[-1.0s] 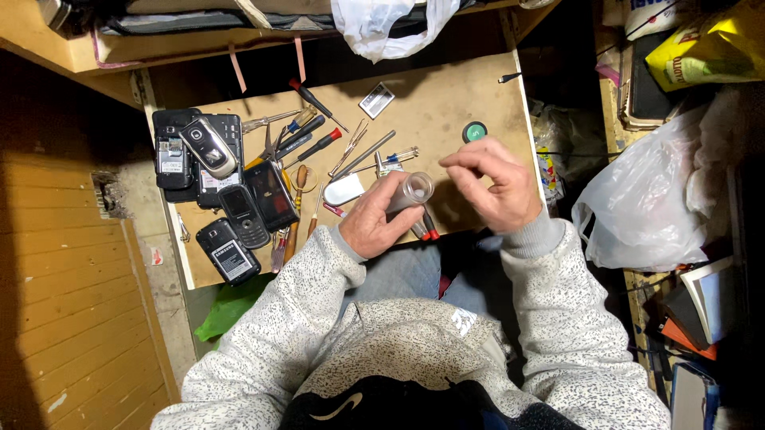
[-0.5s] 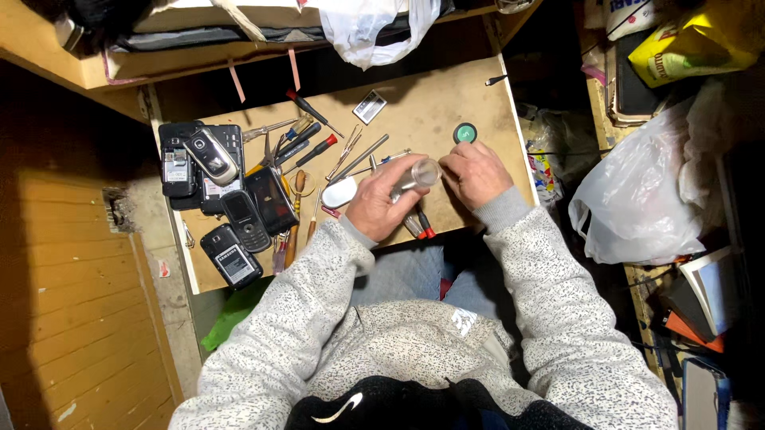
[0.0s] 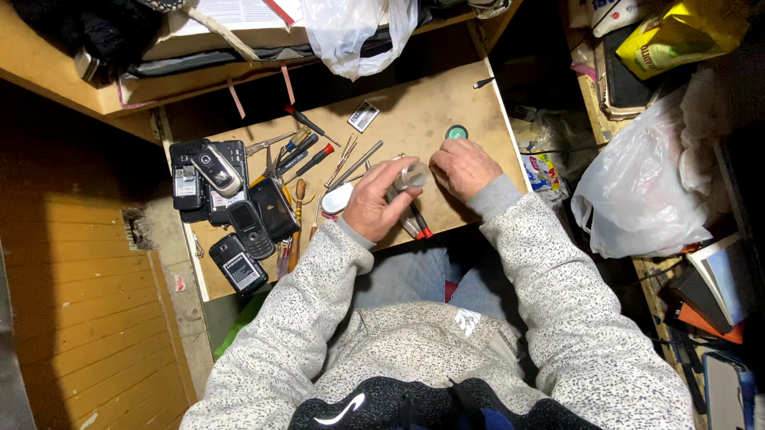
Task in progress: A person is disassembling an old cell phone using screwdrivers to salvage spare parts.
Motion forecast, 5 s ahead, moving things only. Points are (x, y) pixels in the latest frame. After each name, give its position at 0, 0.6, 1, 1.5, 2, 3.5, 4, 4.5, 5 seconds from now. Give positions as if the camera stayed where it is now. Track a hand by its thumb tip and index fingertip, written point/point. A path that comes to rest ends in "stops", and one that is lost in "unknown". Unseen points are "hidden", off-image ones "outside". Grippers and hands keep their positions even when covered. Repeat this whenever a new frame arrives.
clear plastic tube: (409, 179) (408, 178) (412, 182) (426, 184) (427, 181) (412, 173) (402, 167) (404, 167) (411, 172)
left hand: (421, 190)/(419, 160) (421, 188)/(418, 157) (427, 193)/(425, 164) (434, 195)/(432, 161) (436, 195)/(438, 163) (420, 185)/(417, 152) (413, 179)/(409, 146) (413, 181)/(410, 147) (419, 183)/(419, 151)
right hand: (435, 174)/(439, 165) (430, 169)/(436, 165) (441, 165)/(446, 161) (451, 164)/(450, 163) (438, 174)/(437, 172) (426, 179)/(434, 178) (439, 172)/(442, 168) (425, 177)/(430, 177) (423, 165)/(422, 165)

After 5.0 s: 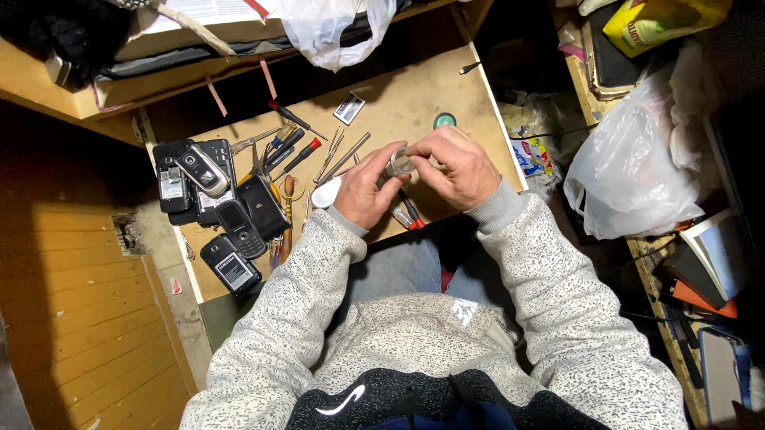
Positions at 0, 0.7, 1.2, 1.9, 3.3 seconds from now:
clear plastic tube: (398, 165) (393, 160) (395, 163) (399, 189) (401, 112)
round green and black cap: (445, 122) (444, 125) (412, 152) (422, 167) (430, 131)
left hand: (407, 175)/(405, 143) (401, 173)/(397, 138) (406, 175)/(403, 142) (398, 181)/(417, 170) (358, 149)/(350, 120)
right hand: (409, 157)/(408, 157) (437, 139)/(447, 108) (419, 165)/(400, 134) (432, 177)/(408, 152) (408, 143)/(407, 109)

